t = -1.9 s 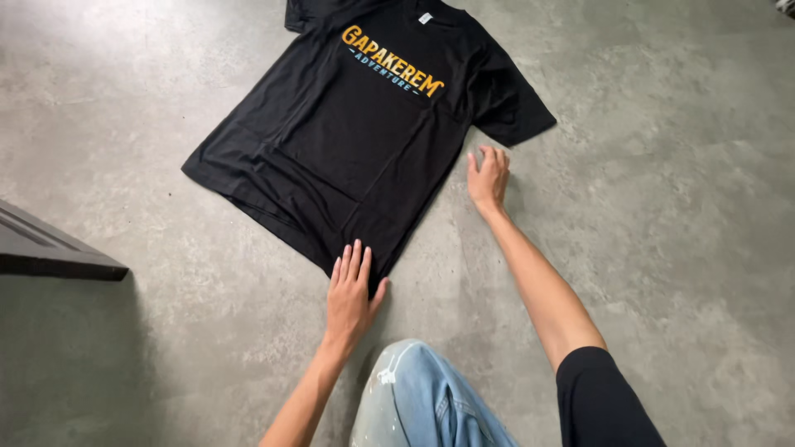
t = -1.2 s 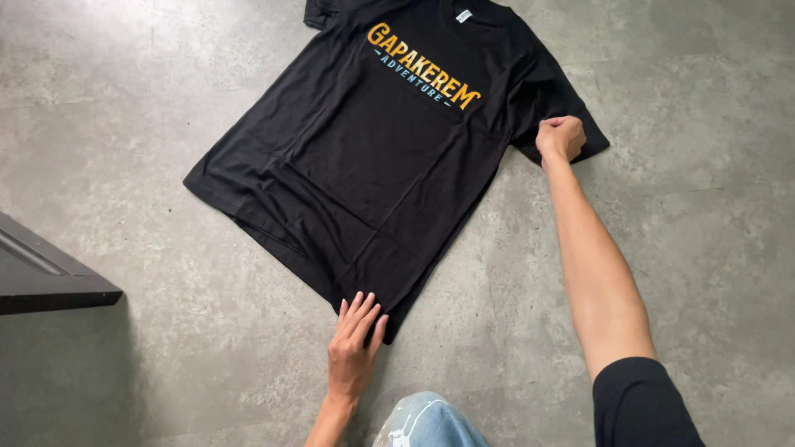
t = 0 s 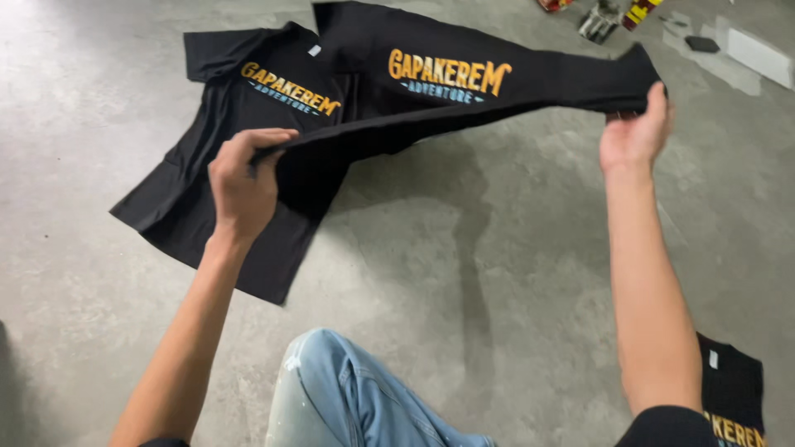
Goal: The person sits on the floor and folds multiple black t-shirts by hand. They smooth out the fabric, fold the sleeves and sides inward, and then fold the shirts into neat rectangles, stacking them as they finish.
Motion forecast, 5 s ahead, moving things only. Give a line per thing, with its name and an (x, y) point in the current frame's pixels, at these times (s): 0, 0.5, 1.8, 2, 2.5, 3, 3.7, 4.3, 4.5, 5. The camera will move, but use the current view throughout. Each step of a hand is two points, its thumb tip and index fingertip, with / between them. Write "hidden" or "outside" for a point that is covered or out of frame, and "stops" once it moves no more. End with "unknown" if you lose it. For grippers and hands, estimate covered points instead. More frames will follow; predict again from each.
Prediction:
black t-shirt with printed logo: (429, 99) (514, 262) (495, 284) (509, 291) (503, 275) (488, 277) (492, 283) (481, 271) (485, 273) (491, 274)
left hand: (274, 150)/(285, 143) (392, 275)/(396, 270) (344, 312)/(341, 305) (351, 320)/(339, 321) (372, 231)/(366, 232) (340, 267)/(329, 245) (352, 278)/(331, 264) (353, 260)/(347, 256) (351, 255)/(347, 253) (360, 272)/(346, 255)
right hand: (657, 84)/(658, 77) (584, 366)/(597, 375) (579, 428)/(570, 415) (596, 446)/(599, 434) (645, 317)/(656, 307) (613, 360)/(614, 359) (607, 375)/(605, 375) (564, 287)/(572, 288) (578, 276)/(581, 276) (613, 340)/(609, 351)

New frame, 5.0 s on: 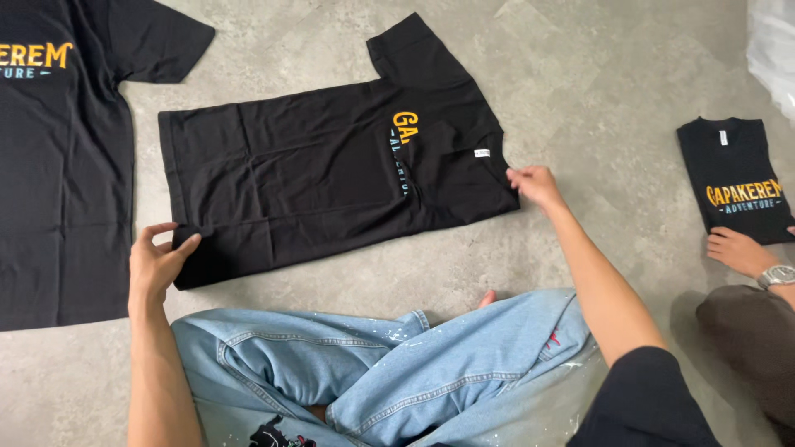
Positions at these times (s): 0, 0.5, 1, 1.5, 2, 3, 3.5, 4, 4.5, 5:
black t-shirt with printed logo: (342, 168) (353, 169) (360, 169) (361, 173) (358, 171) (358, 153) (362, 153) (358, 157) (354, 154) (352, 131)
left hand: (197, 239)/(176, 228) (201, 230)/(170, 214) (196, 245)/(172, 231) (195, 249)/(175, 239) (199, 242)/(192, 242) (225, 199)/(186, 202) (211, 243)/(191, 239) (211, 268)/(212, 260) (206, 266)/(207, 258) (205, 191)/(182, 177)
right hand: (509, 171)/(509, 183) (512, 222)/(522, 218) (521, 224)/(526, 216) (516, 234)/(522, 228) (516, 223)/(520, 219) (503, 194)/(534, 187) (528, 242)/(529, 211) (513, 263)/(505, 258) (498, 266)/(494, 261) (507, 170)/(523, 165)

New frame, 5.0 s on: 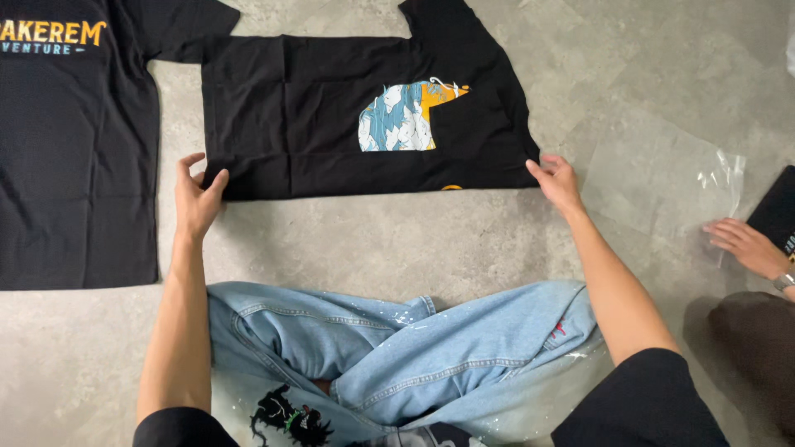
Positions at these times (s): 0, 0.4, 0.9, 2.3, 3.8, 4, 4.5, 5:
black t-shirt with printed logo: (370, 118) (371, 117) (368, 115) (379, 136) (395, 149) (393, 141) (381, 150) (375, 156)
left hand: (224, 172)/(203, 157) (225, 184)/(198, 165) (215, 185)/(191, 168) (233, 192)/(210, 179) (243, 178)/(225, 166) (236, 182)/(217, 171) (255, 94)/(253, 73) (252, 72)/(246, 65)
right hand: (526, 163)/(543, 159) (524, 173)/(529, 173) (525, 187)/(534, 184) (539, 195)/(546, 196) (528, 181)/(538, 184) (528, 185)/(533, 181) (502, 72)/(509, 63) (471, 43)/(475, 42)

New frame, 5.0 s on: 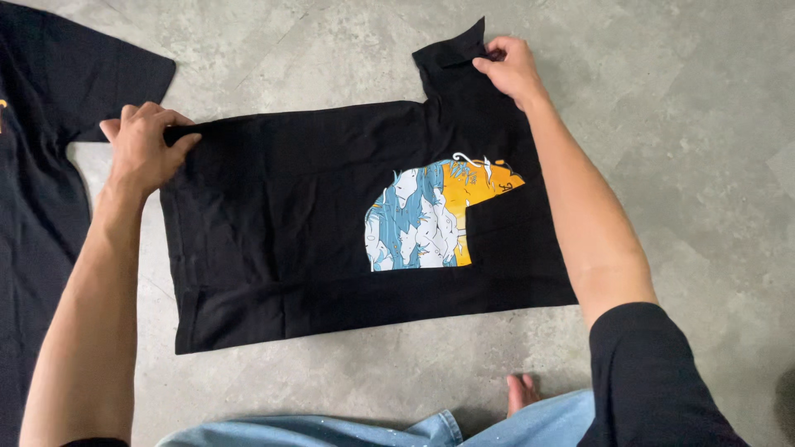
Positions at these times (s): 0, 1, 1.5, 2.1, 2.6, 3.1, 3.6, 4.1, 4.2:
black t-shirt with printed logo: (366, 217) (379, 240) (375, 247) (372, 257) (371, 249) stops
left hand: (198, 137)/(191, 128) (196, 243)/(199, 230) (197, 260)/(196, 237) (405, 254)/(404, 249) (471, 225)/(460, 220) (463, 195)/(442, 182) (461, 198)/(438, 176) (472, 220)/(463, 182) (474, 223)/(463, 181)
right hand: (474, 61)/(479, 61) (521, 233)/(522, 226) (526, 263)/(523, 230) (543, 260)/(534, 245) (525, 243)/(531, 231) (524, 189)/(547, 165) (529, 193)/(539, 179) (480, 225)/(483, 189) (481, 223)/(485, 187)

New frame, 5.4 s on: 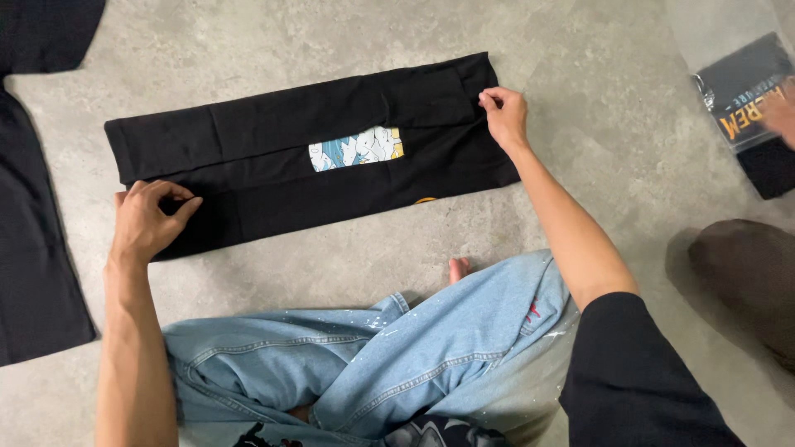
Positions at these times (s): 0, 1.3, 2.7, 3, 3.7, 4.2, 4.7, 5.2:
black t-shirt with printed logo: (317, 158) (320, 158) (325, 154) (325, 154) (313, 157) (313, 156) (295, 160) (273, 168)
left hand: (200, 202)/(190, 203) (434, 79)/(429, 86) (246, 178)/(216, 142) (186, 207)/(156, 199) (168, 229)/(138, 219) (188, 224)/(153, 235) (157, 240)/(146, 238) (129, 237)/(119, 240)
right hand: (482, 94)/(477, 96) (472, 94)/(474, 97) (412, 142)/(407, 107) (392, 136)/(393, 108) (337, 210)/(310, 200) (233, 164)/(218, 148) (142, 152)/(139, 137) (109, 135)/(109, 132)

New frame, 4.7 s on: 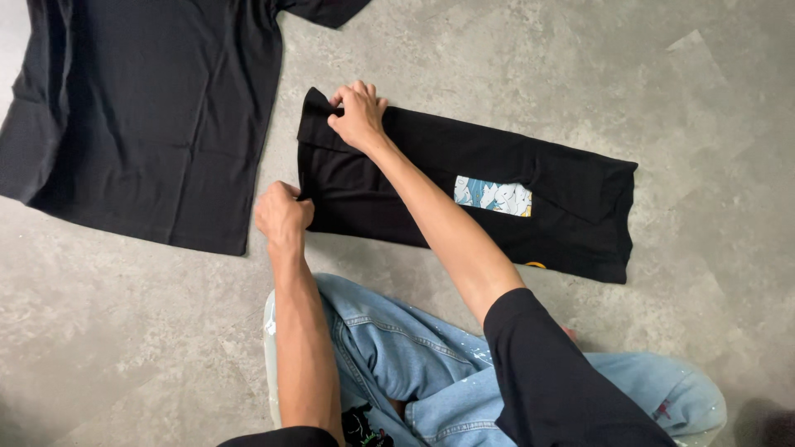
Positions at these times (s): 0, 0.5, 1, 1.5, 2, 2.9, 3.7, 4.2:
black t-shirt with printed logo: (466, 189) (475, 195) (547, 207) (557, 214) (544, 214) (560, 217) (488, 226) (476, 226)
left hand: (304, 201)/(295, 194) (322, 198)/(309, 195) (574, 240)/(566, 234) (617, 269)/(619, 256) (600, 281)/(614, 268) (533, 194)/(514, 153) (419, 171)/(403, 171) (435, 172)/(414, 160)
right hand: (331, 120)/(335, 107) (338, 101)/(337, 99) (572, 114)/(576, 116) (647, 171)/(653, 167) (630, 180)/(645, 167) (600, 212)/(626, 188) (506, 168)/(517, 156) (515, 177)/(526, 170)

